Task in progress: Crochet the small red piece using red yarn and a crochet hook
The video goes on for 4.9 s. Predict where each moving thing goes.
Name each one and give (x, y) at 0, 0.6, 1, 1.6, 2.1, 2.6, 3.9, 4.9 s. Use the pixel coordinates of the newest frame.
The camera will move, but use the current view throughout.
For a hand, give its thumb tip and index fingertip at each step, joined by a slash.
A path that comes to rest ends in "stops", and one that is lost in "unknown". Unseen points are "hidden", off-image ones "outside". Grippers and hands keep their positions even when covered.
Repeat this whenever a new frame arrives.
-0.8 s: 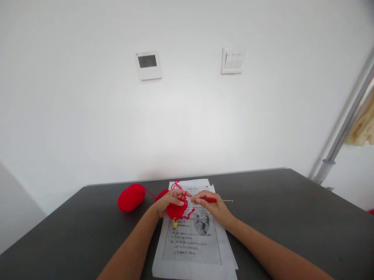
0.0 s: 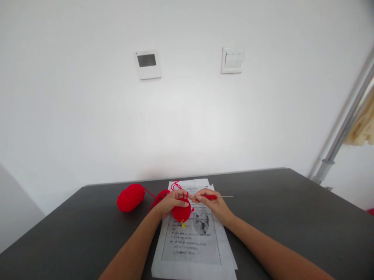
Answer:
small red crochet piece with yellow stitch marker: (182, 212) (188, 210) (189, 206) (189, 207) (189, 208) (190, 210) (193, 203) (192, 206)
red-handled crochet hook: (210, 198) (210, 203) (211, 197) (215, 195) (213, 200) (210, 205) (208, 209) (206, 208)
left hand: (190, 207)/(189, 198) (195, 204)/(194, 186) (192, 196)/(192, 188) (191, 197)/(191, 189) (190, 199)/(191, 190) (189, 200)/(193, 191) (196, 194)/(198, 190) (194, 196)/(192, 188)

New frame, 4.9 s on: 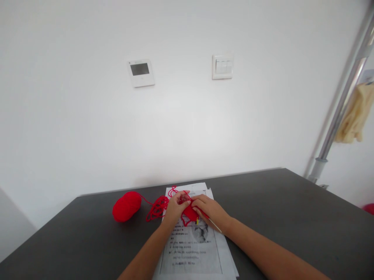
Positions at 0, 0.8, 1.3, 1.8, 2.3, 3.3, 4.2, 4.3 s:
small red crochet piece with yellow stitch marker: (190, 212) (190, 213) (188, 212) (186, 211) (186, 209) (180, 217) (184, 214) (183, 214)
red-handled crochet hook: (204, 214) (205, 214) (206, 215) (205, 214) (208, 202) (208, 198) (207, 213) (207, 214)
left hand: (191, 202)/(190, 193) (190, 203)/(189, 190) (188, 200)/(186, 188) (188, 200)/(186, 188) (188, 201)/(187, 189) (187, 208)/(191, 197) (189, 206)/(191, 198) (189, 206)/(191, 199)
right hand: (195, 209)/(190, 209) (195, 209)/(190, 208) (195, 210)/(190, 209) (195, 210)/(189, 209) (196, 199)/(192, 202) (201, 197)/(198, 201) (195, 211)/(187, 208) (195, 211)/(187, 208)

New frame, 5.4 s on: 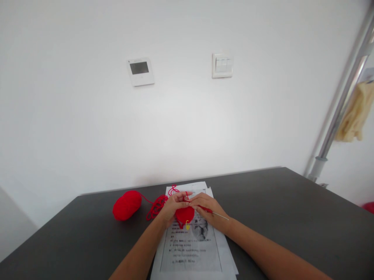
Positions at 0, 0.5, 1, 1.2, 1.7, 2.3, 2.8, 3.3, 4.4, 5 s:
small red crochet piece with yellow stitch marker: (185, 214) (192, 209) (191, 209) (190, 212) (184, 220) (183, 218) (180, 218) (177, 217) (173, 216) (174, 213)
left hand: (191, 205)/(192, 194) (192, 198)/(189, 189) (195, 200)/(193, 190) (193, 203)/(195, 193) (186, 214)/(194, 204) (187, 210)/(194, 201) (188, 211)/(193, 201) (185, 211)/(190, 200) (181, 211)/(186, 201) (182, 206)/(186, 198)
right hand: (195, 208)/(189, 208) (196, 202)/(191, 204) (196, 205)/(192, 207) (195, 208)/(190, 208) (194, 214)/(189, 214) (192, 212)/(186, 212) (192, 215)/(186, 215) (193, 214)/(187, 213) (194, 208)/(189, 208) (194, 205)/(190, 205)

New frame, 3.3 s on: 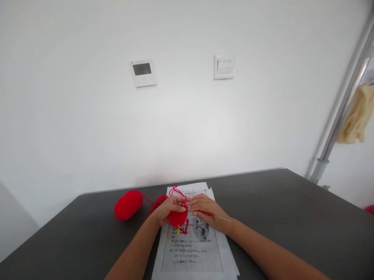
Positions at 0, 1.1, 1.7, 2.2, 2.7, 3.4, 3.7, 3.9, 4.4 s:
small red crochet piece with yellow stitch marker: (178, 217) (174, 216) (176, 213) (184, 217) (185, 218) stops
red-handled crochet hook: (208, 214) (208, 208) (209, 206) (205, 211) (203, 212) (203, 213) (207, 204) (204, 211) (202, 212)
left hand: (186, 212)/(191, 200) (182, 211)/(187, 201) (183, 207)/(187, 198) (192, 210)/(195, 201) (194, 211)/(197, 201) (194, 210)/(193, 207) stops
right hand: (194, 214)/(188, 213) (195, 208)/(190, 208) (195, 205)/(191, 205) (198, 204)/(193, 206) (198, 207)/(194, 208) (200, 208)/(196, 209) (202, 201)/(200, 204) (199, 206)/(195, 206) (201, 209)/(196, 210)

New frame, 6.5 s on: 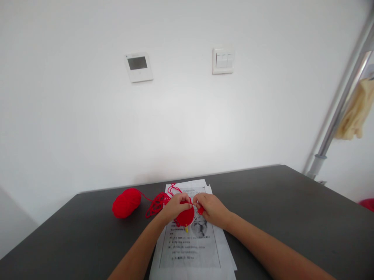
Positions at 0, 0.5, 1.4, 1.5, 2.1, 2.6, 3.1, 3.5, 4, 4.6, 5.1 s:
small red crochet piece with yellow stitch marker: (185, 215) (185, 210) (184, 209) (184, 209) (184, 207) (187, 204) (188, 206) (188, 212) (189, 212) (186, 208) (187, 208)
red-handled crochet hook: (200, 209) (211, 194) (210, 200) (210, 200) (207, 212) (207, 211) (209, 211) (209, 209) (208, 203) (210, 196) (211, 193)
left hand: (191, 207)/(189, 205) (192, 200)/(187, 200) (191, 199)/(187, 200) (191, 199)/(187, 200) (191, 198)/(188, 197) (191, 198)/(191, 189) (192, 201)/(193, 191) (193, 207)/(196, 193) (194, 207)/(195, 191) (190, 199)/(191, 191) (191, 200)/(192, 192)
right hand: (198, 206)/(195, 207) (206, 182)/(201, 193) (202, 191)/(199, 202) (202, 191)/(199, 202) (194, 204)/(194, 208) (195, 203)/(193, 204) (196, 203)/(193, 202) (196, 205)/(192, 203) (194, 201)/(193, 201) (196, 196)/(195, 196) (199, 194)/(197, 196)

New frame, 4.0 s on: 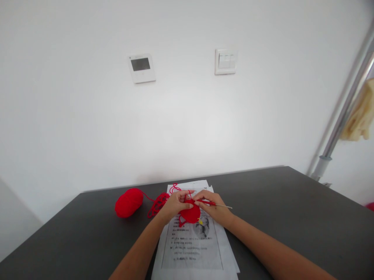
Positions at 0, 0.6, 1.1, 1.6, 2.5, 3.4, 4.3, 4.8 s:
red-handled crochet hook: (210, 204) (212, 197) (213, 194) (214, 196) (211, 210) (214, 209) (213, 212) (210, 214)
left hand: (196, 208)/(197, 192) (192, 199)/(193, 192) (193, 201)/(193, 193) (193, 202)/(193, 194) (187, 199)/(192, 196) (188, 198)/(192, 191) (192, 197)/(194, 188) (195, 196)/(195, 190)
right hand: (196, 201)/(195, 202) (198, 197)/(197, 197) (201, 195)/(199, 197) (201, 197)/(200, 199) (199, 203)/(197, 206) (201, 203)/(199, 206) (199, 203)/(196, 203) (199, 205)/(193, 202)

